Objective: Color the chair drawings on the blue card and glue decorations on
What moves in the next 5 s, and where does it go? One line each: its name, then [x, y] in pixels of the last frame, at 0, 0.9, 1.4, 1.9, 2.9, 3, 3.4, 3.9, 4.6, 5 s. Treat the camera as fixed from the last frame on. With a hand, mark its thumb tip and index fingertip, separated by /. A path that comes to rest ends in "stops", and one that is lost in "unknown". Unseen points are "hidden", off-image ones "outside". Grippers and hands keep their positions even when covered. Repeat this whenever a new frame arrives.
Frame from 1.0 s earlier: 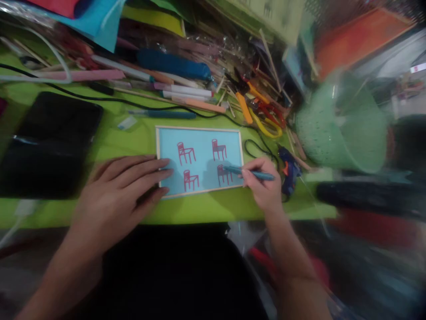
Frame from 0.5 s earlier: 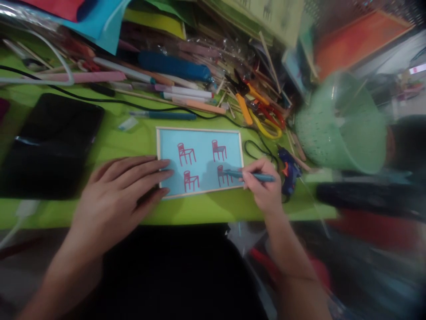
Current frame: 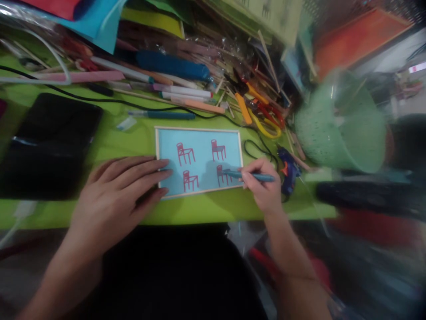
blue marker pen: [249, 175] [251, 180] [251, 181] [252, 181] [254, 178] [254, 179] [254, 180] [254, 181] [254, 182] [258, 176]
right hand: [243, 173]/[246, 176] [244, 176]/[246, 178] [243, 178]/[245, 180] [244, 177]/[246, 180] [248, 173]/[251, 179] [247, 174]/[250, 180] [248, 174]/[250, 179] [248, 176]/[251, 181] [248, 177]/[250, 182] [253, 170]/[256, 175]

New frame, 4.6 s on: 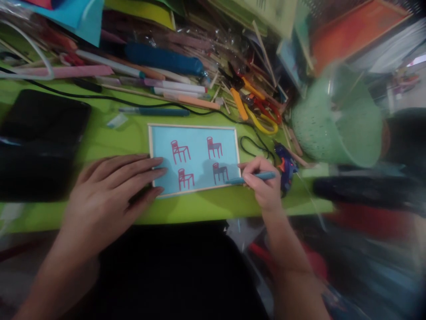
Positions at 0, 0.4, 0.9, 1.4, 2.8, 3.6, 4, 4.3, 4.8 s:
blue marker pen: [250, 179] [254, 172] [253, 173] [253, 173] [252, 177] [251, 172] [245, 174] stops
right hand: [245, 174]/[247, 178] [249, 166]/[252, 172] [248, 167]/[251, 174] [249, 168]/[251, 174] [246, 172]/[248, 178] [245, 171]/[246, 170] [236, 173]/[239, 172] stops

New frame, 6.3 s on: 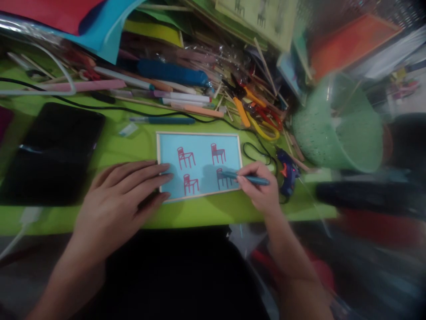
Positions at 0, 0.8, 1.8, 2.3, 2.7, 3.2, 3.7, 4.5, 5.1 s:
blue marker pen: [247, 178] [246, 177] [246, 178] [245, 177] [247, 176] [248, 175] [248, 175] [265, 165] [258, 171]
left hand: [161, 191]/[170, 178] [162, 190]/[171, 178] [161, 190]/[171, 179] [162, 190]/[171, 179] [160, 190]/[170, 178] [161, 191]/[171, 178] [160, 190]/[169, 179] [162, 190]/[172, 179] [164, 176]/[158, 148]
right hand: [238, 177]/[240, 177] [238, 178]/[239, 177] [236, 178]/[239, 177] [235, 177]/[239, 176] [238, 176]/[239, 174] [241, 174]/[243, 176] [241, 174]/[243, 174] [265, 162]/[266, 163] [247, 169]/[246, 159]

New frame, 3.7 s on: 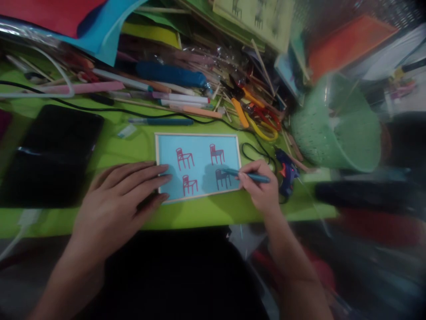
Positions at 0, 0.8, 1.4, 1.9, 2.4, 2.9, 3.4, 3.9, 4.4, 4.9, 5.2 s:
blue framed card with chair drawings: [198, 166] [198, 166] [203, 165] [204, 161] [210, 156] [219, 153] [214, 138] stops
blue marker pen: [247, 175] [264, 165] [257, 171] [248, 163] [263, 163] [278, 172] [287, 176] [249, 186] [224, 177] [219, 175] [217, 177]
left hand: [159, 191]/[168, 180] [160, 191]/[171, 180] [162, 177]/[157, 149] [162, 172]/[164, 138] [166, 175]/[150, 124] [187, 166]/[193, 155] [186, 148]/[191, 140] [184, 146]/[190, 141] [186, 148]/[194, 139] [184, 147]/[192, 142] [185, 150]/[192, 143]
right hand: [240, 174]/[242, 174] [263, 162]/[264, 163] [246, 169]/[244, 159] [241, 169]/[239, 155] [249, 169]/[260, 150] [262, 168]/[279, 154] [285, 177]/[291, 153] [245, 190]/[243, 178] [222, 182]/[217, 171] [218, 178]/[215, 171] [216, 180]/[213, 173]

